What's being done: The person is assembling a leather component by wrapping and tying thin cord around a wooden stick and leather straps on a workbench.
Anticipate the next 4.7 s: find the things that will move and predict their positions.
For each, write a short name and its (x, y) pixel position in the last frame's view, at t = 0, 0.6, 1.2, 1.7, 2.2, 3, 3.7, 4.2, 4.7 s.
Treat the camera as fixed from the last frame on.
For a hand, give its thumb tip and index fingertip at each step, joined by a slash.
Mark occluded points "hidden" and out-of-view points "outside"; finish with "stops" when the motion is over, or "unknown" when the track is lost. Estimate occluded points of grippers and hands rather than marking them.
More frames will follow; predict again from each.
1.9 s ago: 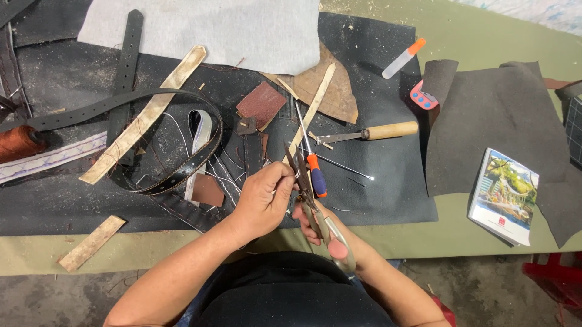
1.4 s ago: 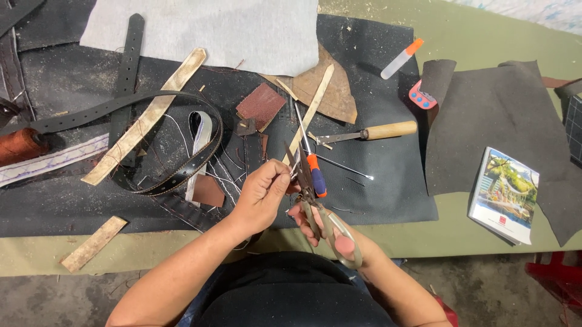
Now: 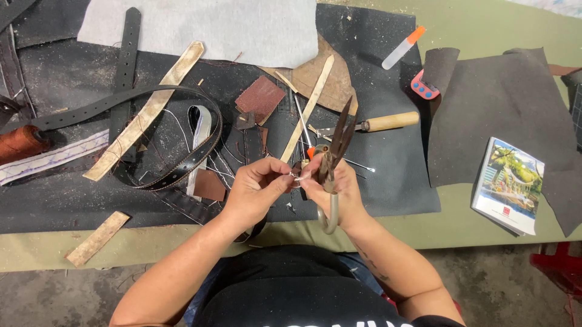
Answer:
large metal scissors: (331, 165) (356, 166) (408, 155) (397, 165) stops
small dark leather loop: (295, 173) (280, 156) (277, 156) (261, 154) (289, 174) (264, 189) hidden hidden hidden
long white thread: hidden hidden hidden hidden hidden hidden (234, 204) (243, 182) (324, 123)
short white thread scrap: (298, 178) (302, 178) (328, 161) (341, 183) stops
left hand: (293, 177)/(291, 176) (279, 164)/(279, 166) (273, 162)/(274, 165) (254, 160)/(254, 159) (284, 179)/(285, 176) (269, 191)/(269, 192) (203, 200)/(203, 201) (209, 198)/(208, 200) (268, 205)/(268, 206)
right hand: (301, 177)/(306, 169) (318, 193)/(321, 177) (359, 172)/(367, 158) (389, 178)/(401, 180) (339, 180)/(340, 180) (297, 191)/(302, 200) (221, 175)/(226, 176) (291, 148)/(289, 155) (339, 146)/(339, 143)

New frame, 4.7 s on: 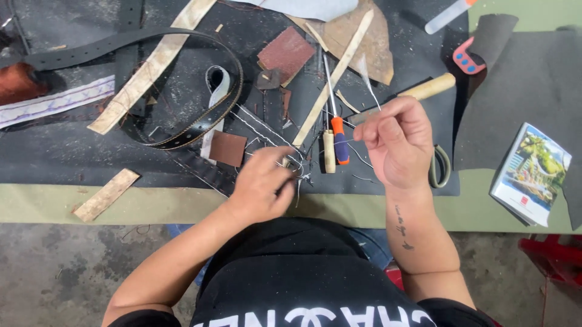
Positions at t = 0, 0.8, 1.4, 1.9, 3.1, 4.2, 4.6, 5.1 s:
large metal scissors: (438, 159) (427, 151) (451, 177) (358, 219) (335, 205) (320, 177) (318, 161) (453, 87)
small dark leather loop: hidden (221, 168) (209, 167) (252, 168) hidden hidden hidden hidden
long white thread: (371, 91) (263, 182) (244, 168) (249, 155) (235, 154) (229, 160) (234, 156) (238, 155)
dark fabric strip with frayed white edges: (264, 133) (264, 133) (264, 133) (264, 133) (264, 133) (276, 122) (265, 120) (260, 125)
left hand: (292, 177)/(292, 178) (225, 176)/(217, 177) (214, 173)/(213, 179) (252, 171)/(255, 167) (281, 168)/(282, 170) (277, 133)/(287, 124) (285, 137)/(287, 138) (288, 140)/(289, 141)
right hand: (386, 120)/(385, 116) (403, 174)/(426, 158) (437, 183)/(445, 172) (359, 251)/(345, 223) (365, 219)/(328, 219) (355, 194)/(309, 195) (354, 186)/(308, 177) (490, 162)/(410, 97)

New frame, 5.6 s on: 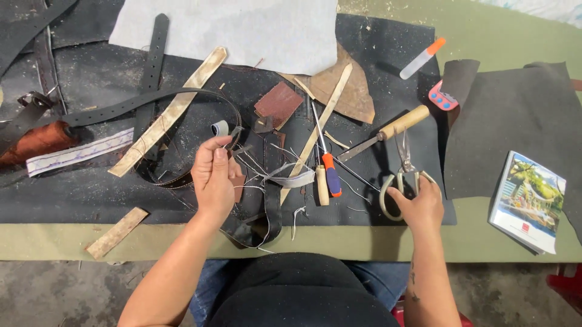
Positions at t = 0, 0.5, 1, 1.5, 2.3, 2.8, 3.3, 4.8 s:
small dark leather loop: (234, 136) (282, 181) (301, 177) (299, 121) (326, 140) (326, 144) (331, 152) (328, 133)
long white thread: (247, 159) (294, 167) (325, 167) (384, 141) (329, 134) (331, 141) (335, 158) (332, 130)
left hand: (218, 150)/(230, 139) (270, 183)/(281, 166) (291, 182)/(300, 165) (296, 125)/(302, 113) (315, 139)/(315, 138) (323, 140)/(326, 141) (334, 158)/(336, 159) (322, 140)/(326, 139)
right hand: (389, 188)/(421, 179) (324, 185)/(319, 180) (350, 152)/(346, 154) (493, 150)/(480, 155) (335, 130)/(330, 128) (341, 133)/(334, 134) (335, 136)/(332, 132) (327, 138)/(334, 130)

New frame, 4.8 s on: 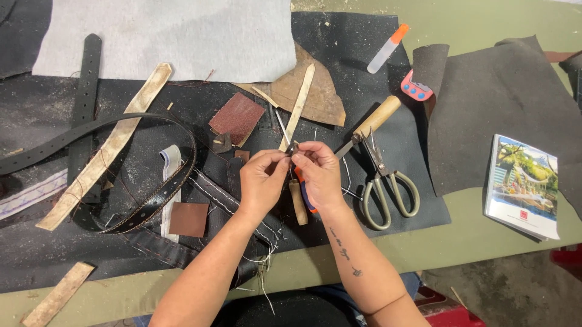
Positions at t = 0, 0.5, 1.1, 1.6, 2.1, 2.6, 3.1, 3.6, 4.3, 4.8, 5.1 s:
long white thread: (295, 145) (295, 146) (297, 145) (299, 144) (301, 143) (296, 145) hidden hidden (288, 158) (293, 160) (298, 153)
left hand: (285, 158)/(289, 157) (287, 157)/(290, 154) (291, 160)/(291, 157) (292, 162)/(291, 154) (296, 163)/(291, 155) (286, 160)/(286, 157) (285, 163)/(290, 159) (287, 160)/(289, 158) (276, 154)/(276, 152) (281, 155)/(285, 154) (279, 158)/(283, 155)
right hand: (291, 155)/(298, 145) (293, 153)/(301, 145) (298, 153)/(305, 146) (297, 151)/(293, 149) (302, 150)/(297, 152) (297, 155)/(292, 155) (296, 154)/(294, 154) (292, 161)/(292, 156) (304, 154)/(299, 150) (312, 161)/(302, 159) (305, 158)/(300, 148)

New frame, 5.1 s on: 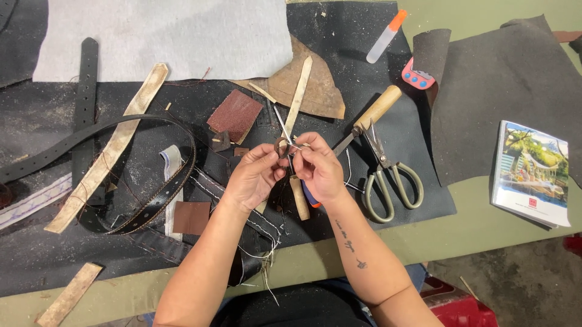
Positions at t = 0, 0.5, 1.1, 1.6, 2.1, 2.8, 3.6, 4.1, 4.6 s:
small dark leather loop: (282, 149) (280, 146) (285, 150) (287, 150) (265, 140) (288, 153) (261, 138) (283, 148) (287, 151)
long white thread: (296, 147) (294, 152) (298, 147) (296, 146) (282, 151) (301, 145) (277, 153) (289, 145) (290, 157)
left hand: (277, 153)/(280, 150) (274, 152)/(276, 149) (280, 153)/(280, 152) (282, 157)/(284, 153) (265, 144)/(266, 142) (283, 158)/(285, 155) (260, 143)/(261, 142) (279, 150)/(281, 148) (286, 156)/(286, 154)
right hand: (304, 152)/(298, 142) (296, 156)/(293, 133) (300, 151)/(300, 129) (293, 155)/(287, 135) (289, 155)/(286, 152) (301, 153)/(300, 140) (289, 161)/(289, 157) (298, 150)/(296, 149) (292, 155)/(289, 153)

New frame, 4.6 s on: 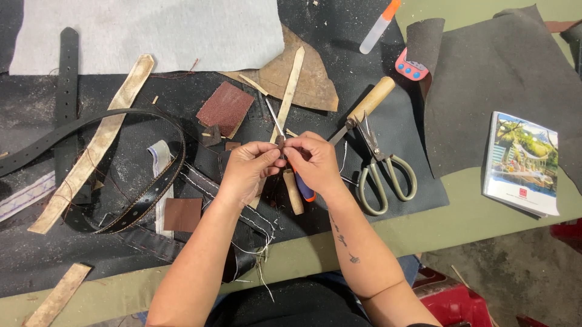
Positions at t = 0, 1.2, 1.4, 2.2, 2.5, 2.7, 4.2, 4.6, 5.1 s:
small dark leather loop: (280, 144) (279, 140) (279, 140) (273, 147) (283, 162) (280, 166) (268, 143) (273, 145) (275, 144)
long white thread: (284, 151) (270, 153) (269, 166) (272, 155) (289, 157) (277, 157) (253, 138) stops
left hand: (279, 150)/(279, 148) (280, 150)/(278, 142) (277, 148)/(279, 144) (267, 146)/(268, 145) (282, 159)/(284, 157) (283, 168)/(285, 167) (268, 145)/(264, 146) (275, 148)/(272, 147) (276, 148)/(273, 146)
right hand: (286, 149)/(282, 146) (283, 148)/(282, 148) (285, 148)/(286, 148) (277, 155)/(275, 149) (290, 161)/(295, 164) (277, 149)/(278, 149) (268, 157)/(275, 150) (269, 158)/(273, 151) (274, 158)/(274, 153)

